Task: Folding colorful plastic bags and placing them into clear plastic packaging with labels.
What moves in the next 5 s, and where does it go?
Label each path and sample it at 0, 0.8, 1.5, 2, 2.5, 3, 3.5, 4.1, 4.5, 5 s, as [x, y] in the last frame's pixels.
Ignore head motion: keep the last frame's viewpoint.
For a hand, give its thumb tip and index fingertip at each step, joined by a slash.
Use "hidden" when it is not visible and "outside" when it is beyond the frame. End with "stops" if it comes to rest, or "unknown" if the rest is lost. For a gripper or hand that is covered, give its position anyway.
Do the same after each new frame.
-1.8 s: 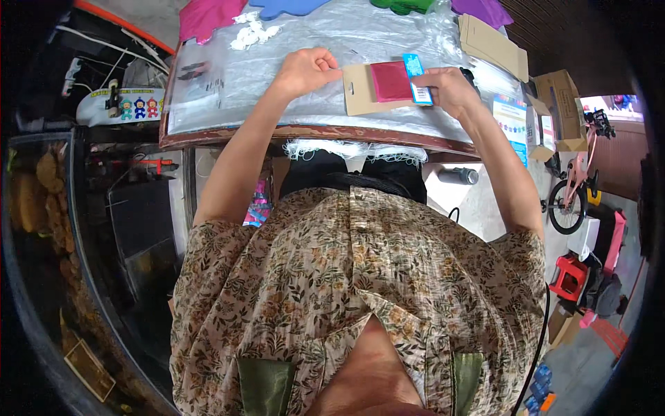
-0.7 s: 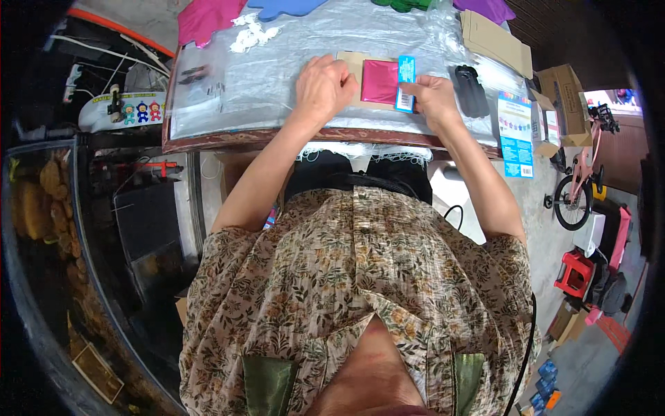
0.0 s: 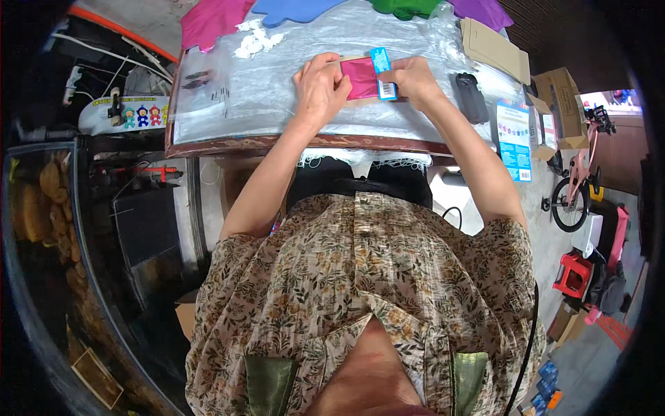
clear package with cardboard card, folded pink foil and blue label: [359, 78] [369, 54] [387, 101] [361, 71] [339, 61] [336, 64] [331, 68] [343, 63] [341, 60] [338, 55]
left hand: [346, 81]/[337, 87] [344, 114]/[324, 115] [402, 157]/[368, 49] [396, 124]/[362, 62] [348, 91]/[355, 80] [355, 103]/[352, 81] [352, 106]/[352, 90] [357, 108]/[361, 92] [349, 101]/[357, 89] [347, 100]/[356, 90]
right hand: [378, 76]/[380, 76] [399, 68]/[391, 62] [407, 99]/[392, 90] [391, 90]/[381, 80] [373, 82]/[377, 77] [393, 69]/[385, 63] [388, 73]/[387, 68] [399, 73]/[400, 71] [399, 71]/[399, 69] [385, 89]/[382, 84]

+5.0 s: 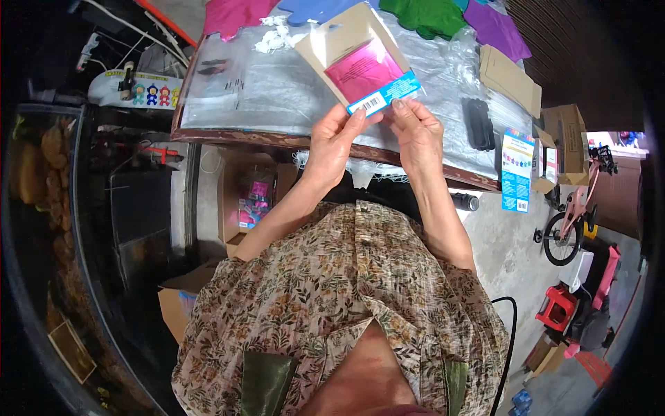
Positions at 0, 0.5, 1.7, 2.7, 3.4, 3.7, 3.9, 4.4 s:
clear package with cardboard card, folded pink foil and blue label: [359, 63] [364, 61] [401, 90] [390, 96] [383, 91] [388, 80] [392, 74] [380, 82]
left hand: [361, 109]/[370, 100] [370, 116]/[377, 107] [350, 87]/[354, 46] [349, 104]/[346, 46] [372, 50]/[377, 64] [367, 53]/[374, 63] [370, 53]/[377, 64] [370, 43]/[371, 54]
right hand: [398, 104]/[396, 98] [391, 111]/[387, 107] [447, 124]/[444, 118] [437, 124]/[436, 121] [452, 79]/[442, 80] [438, 73]/[428, 78] [434, 66]/[424, 68] [412, 93]/[410, 96]

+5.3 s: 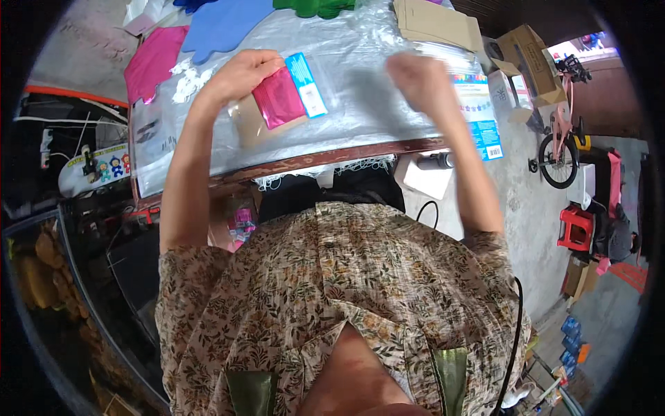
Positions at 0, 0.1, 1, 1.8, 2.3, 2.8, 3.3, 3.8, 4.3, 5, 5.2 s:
clear package with cardboard card, folded pink foil and blue label: [279, 100] [277, 106] [269, 111] [276, 107] stops
left hand: [278, 62]/[285, 71] [286, 75]/[284, 78] [311, 105]/[303, 107] [318, 101]/[309, 102] [316, 112]/[307, 82] [314, 113]/[306, 85] stops
right hand: [393, 71]/[388, 63] [439, 49]/[439, 40] [445, 44]/[443, 37] [339, 83]/[340, 77] [354, 80]/[358, 77] [436, 50]/[432, 41] [446, 55]/[446, 46] [369, 89]/[364, 81] [348, 87]/[346, 82] [328, 81]/[327, 77] [344, 79]/[343, 74]

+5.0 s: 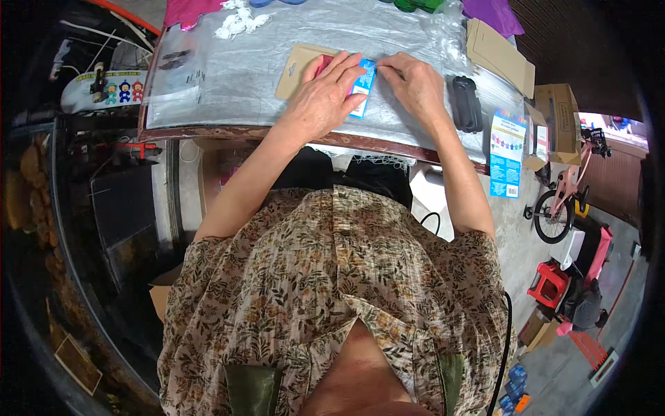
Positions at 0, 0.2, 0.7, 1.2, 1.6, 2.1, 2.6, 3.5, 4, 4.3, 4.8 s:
clear package with cardboard card, folded pink foil and blue label: [322, 77] [324, 77] [331, 90] [352, 49] [362, 39] [365, 57] [372, 80] [372, 122] [364, 75] [365, 75] [368, 82]
left hand: [363, 96]/[360, 69] [363, 97]/[360, 67] [355, 65]/[349, 49] [344, 16]/[348, 26] [332, 18]/[340, 30] [356, 28]/[360, 28] [355, 33]/[365, 27] [392, 94]/[397, 86] [358, 27]/[366, 25] [357, 29]/[366, 31] [361, 38]/[367, 39]
right hand: [384, 70]/[383, 65] [399, 73]/[399, 67] [497, 71]/[498, 63] [404, 39]/[394, 48] [397, 23]/[391, 31] [403, 62]/[396, 63] [404, 78]/[396, 78] [415, 77]/[416, 72] [564, 191]/[565, 177] [532, 231]/[540, 233] [404, 48]/[406, 31]

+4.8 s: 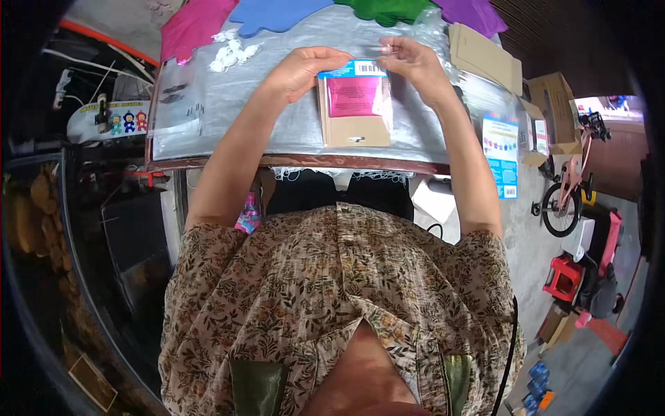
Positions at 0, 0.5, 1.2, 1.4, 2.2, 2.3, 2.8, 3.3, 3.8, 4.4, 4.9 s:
clear package with cardboard card, folded pink foil and blue label: [354, 101] [345, 106] [345, 107] [345, 104] [356, 101] [359, 101] [352, 69] [347, 64] [158, 161] [224, 217] hidden
left hand: [343, 59]/[349, 59] [333, 72]/[338, 65] [299, 91]/[326, 75] [294, 93]/[323, 76] [339, 89]/[319, 87] [346, 87]/[322, 81] [321, 54]/[325, 62] [311, 43]/[324, 39] [133, 179]/[125, 167] [236, 226]/[238, 226] [171, 195]/[161, 198]
right hand: [385, 64]/[386, 45] [370, 75]/[367, 69] [394, 103]/[372, 78] [394, 104]/[374, 79] [391, 97]/[385, 79] [389, 92]/[390, 78] [381, 62]/[378, 69] [385, 63]/[376, 68] [334, 92]/[320, 86] [359, 130]/[351, 127] [366, 142]/[360, 140]

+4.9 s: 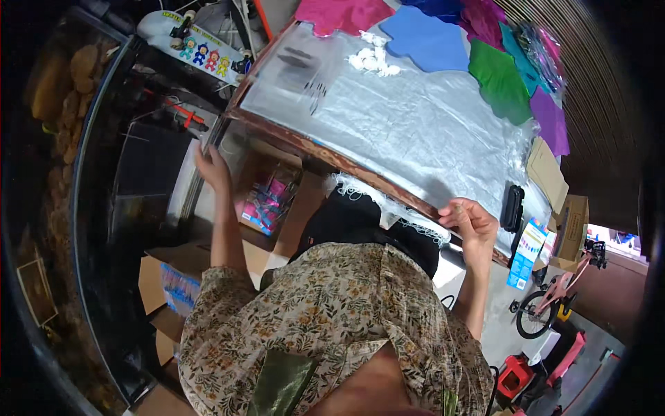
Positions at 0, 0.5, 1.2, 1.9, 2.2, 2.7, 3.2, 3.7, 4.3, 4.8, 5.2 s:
pink star-shaped foil balloon: [341, 11] [341, 11] outside [349, 0] [348, 2] outside [409, 51] [468, 130] [456, 135] [459, 137] [457, 143]
left hand: [212, 146]/[200, 142] [339, 32]/[349, 22] [343, 20]/[339, 20] [348, 12]/[346, 16] [338, 7]/[338, 9] outside outside [433, 185]/[432, 172] [326, 90]/[282, 67] [338, 56]/[322, 33] outside
right hand: [458, 205]/[449, 200] [427, 116]/[422, 94] [360, 44]/[362, 22] [363, 26]/[371, 9] [363, 35]/[370, 23] [344, 28]/[352, 13] [383, 22]/[379, 19] [504, 173]/[505, 150] [457, 170]/[462, 145] [458, 172]/[466, 147] [441, 55]/[433, 44]

